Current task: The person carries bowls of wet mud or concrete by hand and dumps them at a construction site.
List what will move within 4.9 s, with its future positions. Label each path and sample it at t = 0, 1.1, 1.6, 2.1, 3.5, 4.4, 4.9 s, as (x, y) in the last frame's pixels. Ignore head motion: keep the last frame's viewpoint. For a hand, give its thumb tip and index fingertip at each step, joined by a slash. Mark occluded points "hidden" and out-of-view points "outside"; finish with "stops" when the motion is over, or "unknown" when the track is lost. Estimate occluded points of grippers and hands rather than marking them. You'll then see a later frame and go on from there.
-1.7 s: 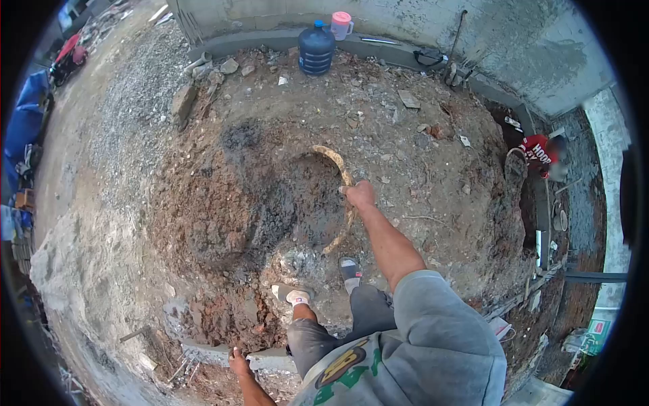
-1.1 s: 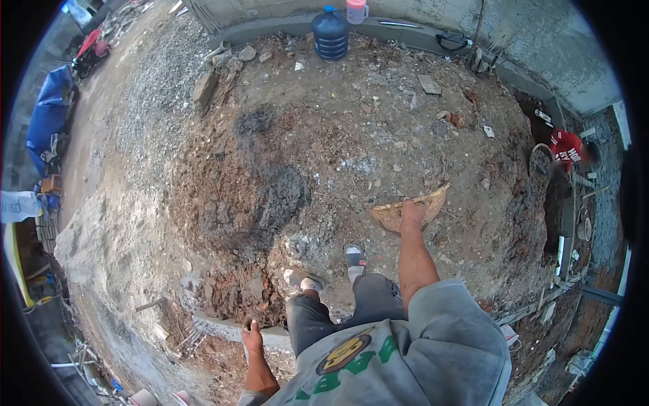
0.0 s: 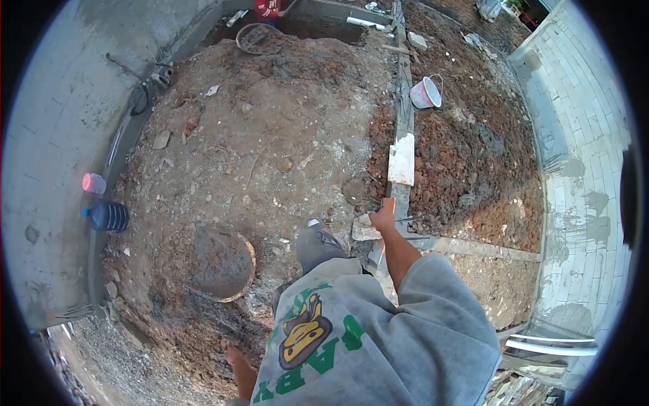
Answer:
left hand: (229, 340)/(237, 345) (230, 172)/(227, 177) (271, 79)/(264, 85) (219, 163)/(215, 173) (175, 202)/(181, 206) (140, 127)/(144, 134) (158, 136)/(163, 139)
right hand: (370, 214)/(378, 214) (413, 242)/(413, 251) (398, 226)/(398, 233) (422, 137)/(426, 145) (252, 75)/(256, 73) (167, 111)/(169, 113) (169, 129)/(171, 131)

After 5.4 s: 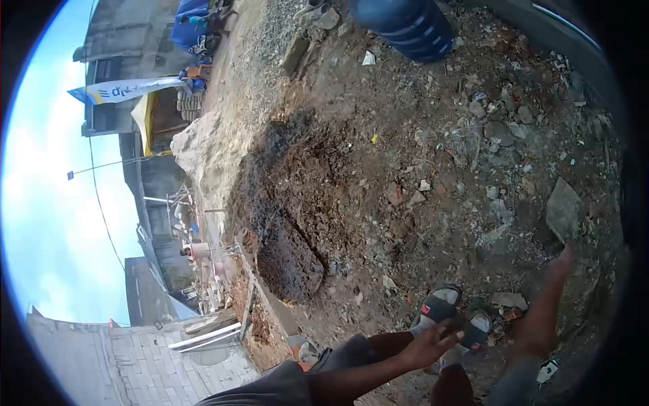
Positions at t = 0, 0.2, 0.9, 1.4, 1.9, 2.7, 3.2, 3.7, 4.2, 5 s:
mud-caked woven basket: (289, 259) (289, 259) (289, 259) (289, 259) (289, 259) (285, 267) (273, 272) (278, 270) (272, 269) (271, 270)
broken pale tile piece: (564, 211) (554, 260) outside (217, 362) (224, 305) (258, 273) (257, 299) (272, 295) (268, 282) (271, 292)
left hand: (459, 336)/(459, 323) (442, 338)/(444, 327) (185, 395)/(219, 379) (223, 351)/(236, 349) (234, 317)/(241, 319) (257, 289)/(269, 291) (244, 288)/(253, 293) (249, 288)/(261, 291) (245, 285)/(254, 293) (243, 286)/(251, 294)
right hand: (568, 244)/(568, 239) (561, 274)/(566, 268) outside (215, 372)/(230, 365) (221, 313)/(230, 310) (256, 276)/(264, 270) (259, 301)/(262, 295) (279, 299)/(278, 292) (274, 286)/(271, 278) (279, 300)/(278, 294)

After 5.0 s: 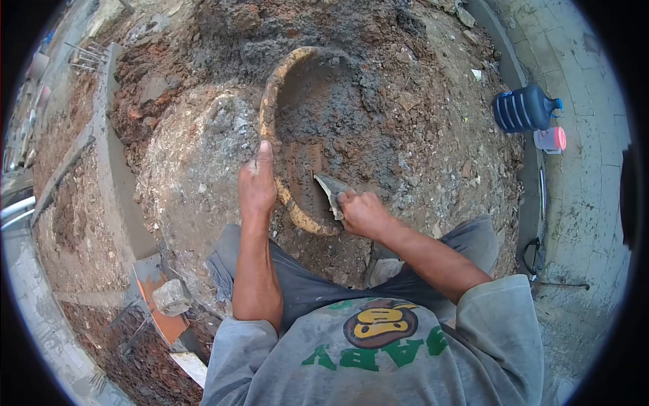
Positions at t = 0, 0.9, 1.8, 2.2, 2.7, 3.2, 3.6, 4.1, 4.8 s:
mud-caked woven basket: (324, 140) (340, 154) (335, 151) (332, 149) (319, 145) (309, 146) (313, 145) (321, 146) (322, 146)
broken pale tile piece: (333, 194) (358, 149) (313, 177) (306, 168) (310, 167) (281, 160) (329, 105) (302, 165) (304, 153)
left hand: (264, 141)/(269, 177) (288, 174)/(291, 209) (274, 172)/(284, 199) (269, 170)/(277, 199) (252, 158)/(264, 177) (247, 161)/(259, 183) (250, 155)/(259, 183) (256, 164)/(263, 190) (259, 164)/(265, 191)
right hand: (349, 217)/(349, 204) (373, 159)/(374, 151) (327, 197)/(322, 171) (312, 189)/(311, 166) (331, 188)/(321, 166) (299, 173)/(299, 163) (334, 123)/(346, 121) (302, 184)/(303, 162) (299, 170)/(303, 149)

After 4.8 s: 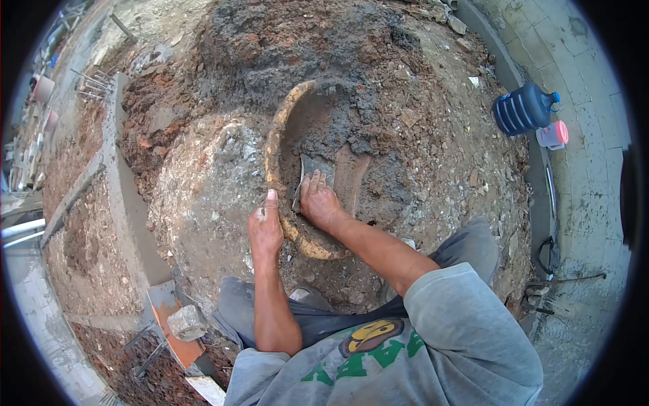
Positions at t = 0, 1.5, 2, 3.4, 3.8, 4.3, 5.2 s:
mud-caked woven basket: (330, 170) (328, 169) (340, 185) (320, 193) stops
broken pale tile piece: (313, 178) (327, 147) (332, 119) (355, 204) (366, 176) (372, 143) (360, 160)
left hand: (271, 190)/(278, 216) (272, 191)/(279, 217) (286, 209)/(292, 237) (264, 219)/(276, 236) (259, 224)/(267, 251) (257, 221)/(267, 250) (263, 220)/(271, 249)
right hand: (309, 194)/(312, 173) (324, 164)/(328, 144) (330, 139)/(336, 126) (358, 223)/(361, 204) (378, 204)/(375, 176) (382, 153)/(387, 150) (356, 175)/(361, 167)

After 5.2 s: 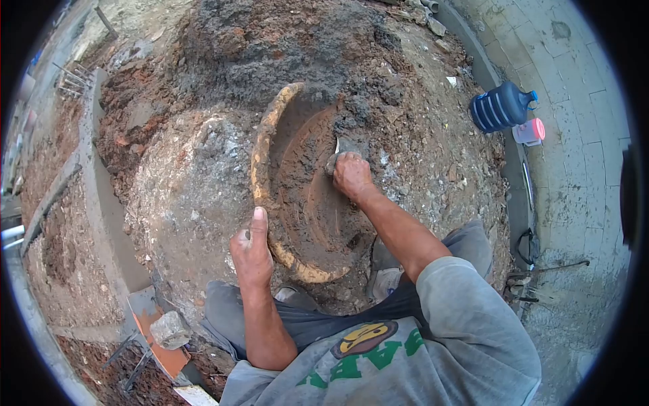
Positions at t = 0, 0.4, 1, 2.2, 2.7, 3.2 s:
broken pale tile piece: (346, 153) (357, 172) (377, 174) (279, 123) (328, 90) (298, 70)
left hand: (257, 210)/(265, 241) (244, 203)/(258, 231) (236, 209)/(253, 223) (242, 202)/(255, 219) (261, 212)/(266, 237) (247, 203)/(256, 228)
right hand: (342, 168)/(347, 160) (359, 192)/(367, 185) (375, 193)/(381, 176) (283, 145)/(294, 112) (327, 108)/(336, 92) (308, 80)/(304, 62)

